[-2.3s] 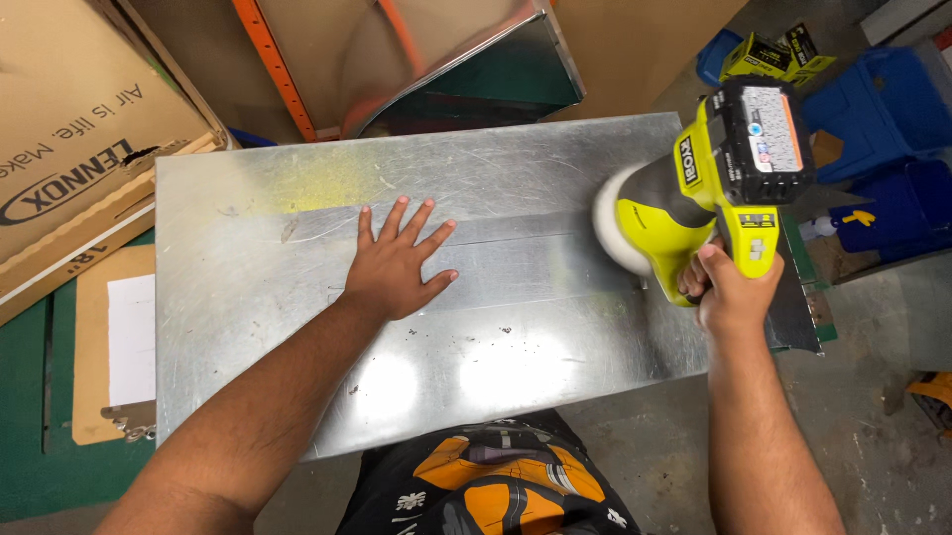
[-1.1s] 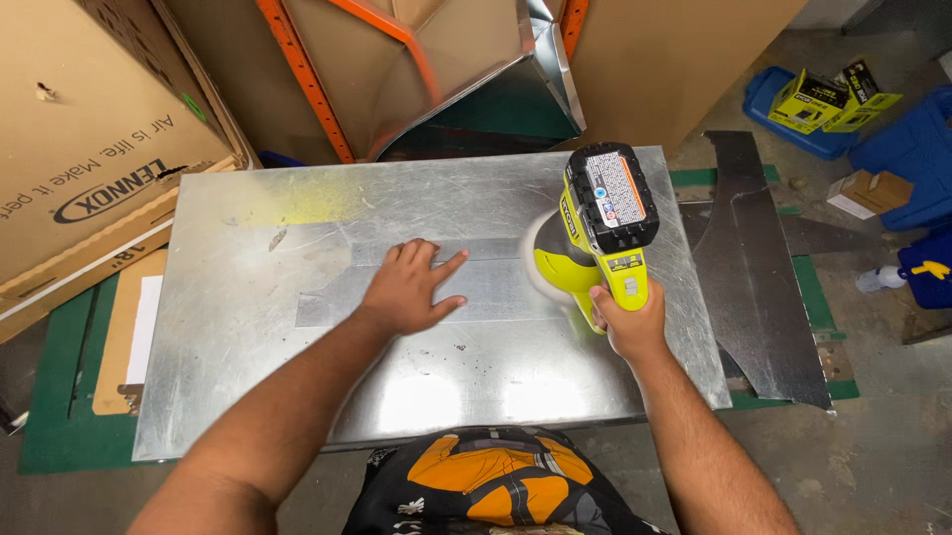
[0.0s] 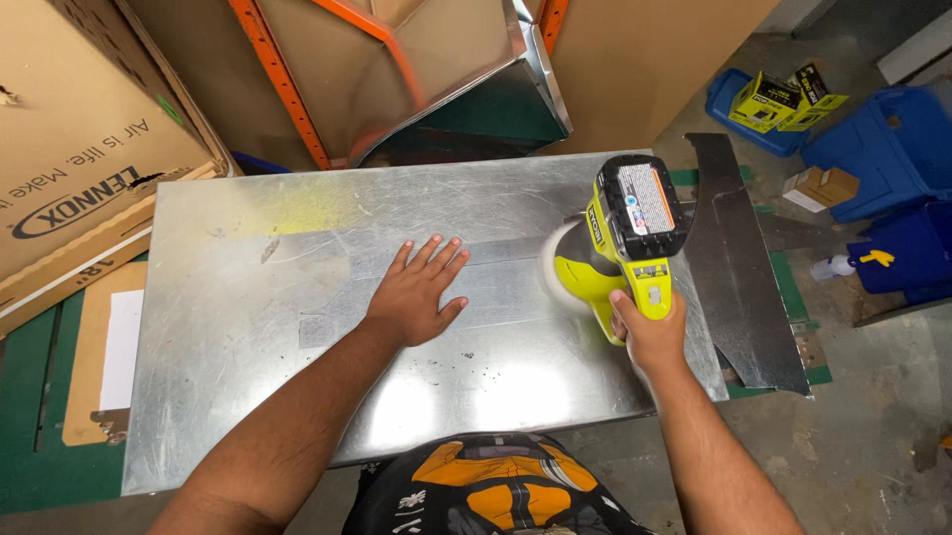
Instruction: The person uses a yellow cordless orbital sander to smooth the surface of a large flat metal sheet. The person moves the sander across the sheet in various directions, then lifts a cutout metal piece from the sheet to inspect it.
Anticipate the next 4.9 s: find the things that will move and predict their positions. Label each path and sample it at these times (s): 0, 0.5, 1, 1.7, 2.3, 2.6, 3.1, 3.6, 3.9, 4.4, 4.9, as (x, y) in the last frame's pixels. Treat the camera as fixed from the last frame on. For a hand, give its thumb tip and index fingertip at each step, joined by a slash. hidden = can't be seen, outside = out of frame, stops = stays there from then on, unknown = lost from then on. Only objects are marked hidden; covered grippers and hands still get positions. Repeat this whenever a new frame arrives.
yellow cordless orbital sander: (617, 247) (607, 242) (645, 258) (607, 238) (645, 248) (648, 229) (617, 238) (649, 255) (655, 228) (612, 245) (634, 260)
right hand: (611, 292)/(621, 305) (602, 287)/(611, 300) (635, 303)/(644, 322) (602, 281)/(611, 291) (635, 290)/(642, 309) (636, 264)/(646, 275) (612, 281)/(622, 290) (640, 301)/(647, 313) (646, 269)/(654, 283) (610, 288)/(618, 302) (626, 303)/(634, 322)

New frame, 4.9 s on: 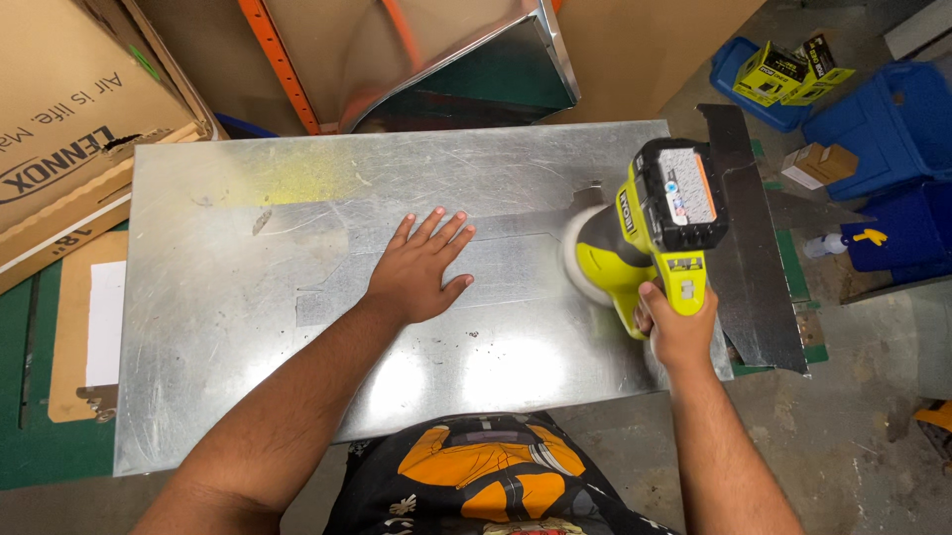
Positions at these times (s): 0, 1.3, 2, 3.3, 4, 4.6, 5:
yellow cordless orbital sander: (649, 238) (629, 226) (603, 241) (589, 247) (595, 206) (567, 241) (601, 225)
left hand: (471, 278)/(471, 231) (471, 278)/(471, 231) (461, 267)/(468, 228) (463, 271)/(463, 232) (459, 269)/(455, 231) (428, 263)/(440, 236) (426, 264)/(437, 237)
right hand: (639, 283)/(646, 303) (619, 271)/(627, 288) (595, 295)/(606, 303) (585, 302)/(596, 312) (588, 253)/(596, 268) (563, 295)/(575, 308) (590, 270)/(599, 287)

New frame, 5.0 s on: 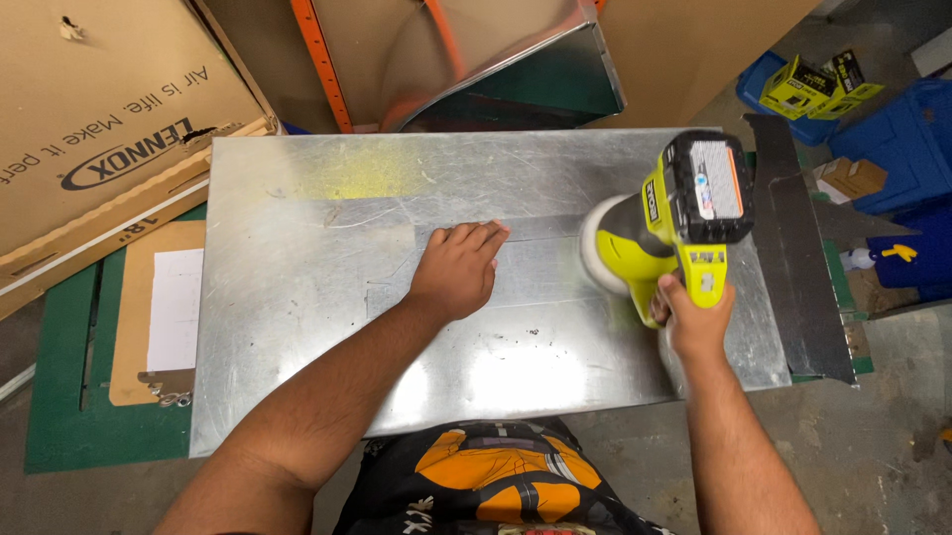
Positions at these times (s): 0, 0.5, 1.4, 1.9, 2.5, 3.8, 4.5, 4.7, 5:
yellow cordless orbital sander: (669, 227) (615, 223) (630, 214) (622, 260) (646, 207) (629, 202) (617, 265) (654, 252) (636, 215)
left hand: (492, 261)/(502, 236) (489, 258)/(502, 232) (492, 260)/(503, 235) (489, 260)/(503, 235) (489, 258)/(501, 235) (495, 257)/(502, 234) (485, 257)/(503, 216) stops
right hand: (657, 272)/(665, 289) (608, 275)/(617, 291) (623, 262)/(631, 277) (612, 315)/(620, 332) (635, 250)/(643, 267) (620, 247)/(627, 260) (610, 321)/(624, 332) (637, 298)/(645, 314) (626, 261)/(633, 278)

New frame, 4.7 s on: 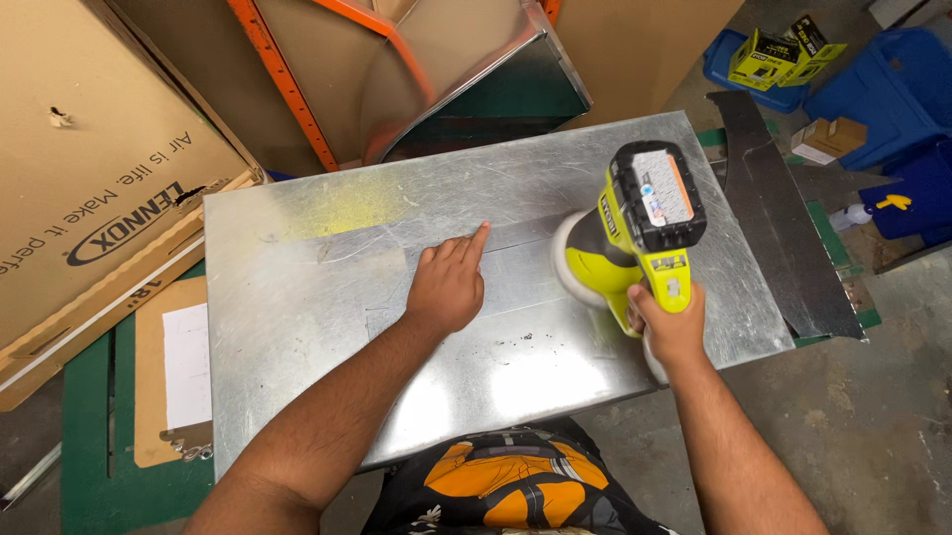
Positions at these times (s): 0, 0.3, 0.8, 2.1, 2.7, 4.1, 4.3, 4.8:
yellow cordless orbital sander: (634, 238) (611, 206) (562, 225) (590, 213) (554, 228) (537, 218) (531, 248) (537, 255)
left hand: (473, 269)/(485, 227) (475, 266)/(484, 227) (473, 266)/(480, 222) (628, 250)/(624, 252) (558, 246)/(587, 266) (533, 249)/(562, 275) (530, 282)/(559, 302) (539, 289)/(568, 310)
right hand: (625, 285)/(636, 299) (609, 251)/(619, 266) (566, 281)/(580, 284) (574, 289)/(586, 268) (621, 220)/(625, 201) (593, 234)/(585, 197) stops

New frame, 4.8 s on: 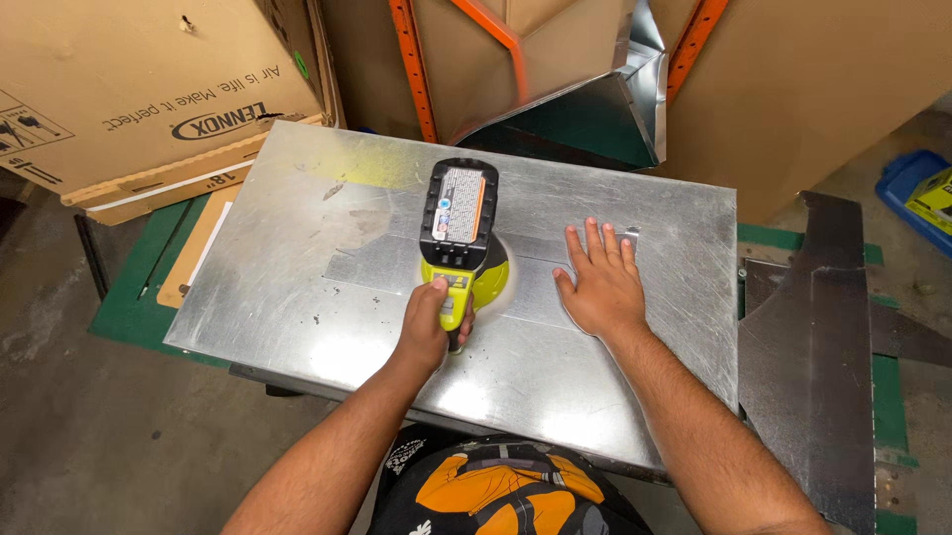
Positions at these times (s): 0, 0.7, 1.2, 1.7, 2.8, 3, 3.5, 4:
yellow cordless orbital sander: (460, 248) (443, 247) (470, 230) (440, 233) (437, 219) (425, 237) (463, 245) (441, 215)
left hand: (445, 278)/(472, 312) (425, 276)/(452, 311) (458, 260)/(483, 293) (425, 260)/(453, 295) (424, 242)/(451, 275) (411, 266)/(442, 299) (445, 275)/(473, 311) (430, 241)/(458, 274)

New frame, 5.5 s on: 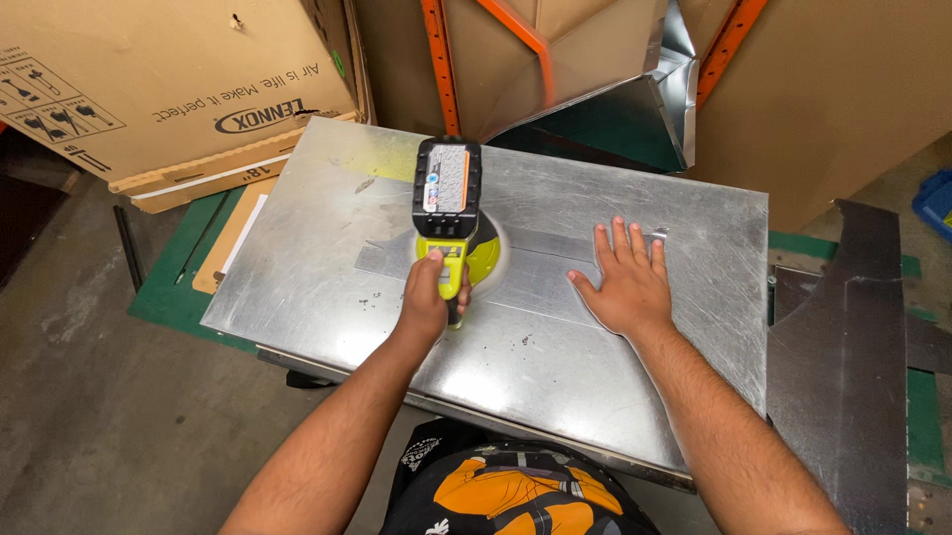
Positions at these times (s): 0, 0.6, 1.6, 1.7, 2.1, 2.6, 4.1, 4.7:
yellow cordless orbital sander: (451, 226) (479, 227) (426, 232) (437, 226) (451, 190) (411, 213) (417, 206) (367, 182)
left hand: (441, 251)/(468, 285) (465, 254)/(490, 290) (410, 261)/(441, 298) (421, 257)/(450, 291) (435, 217)/(461, 251) (392, 241)/(413, 281) (401, 232)/(422, 274) (357, 207)/(379, 241)

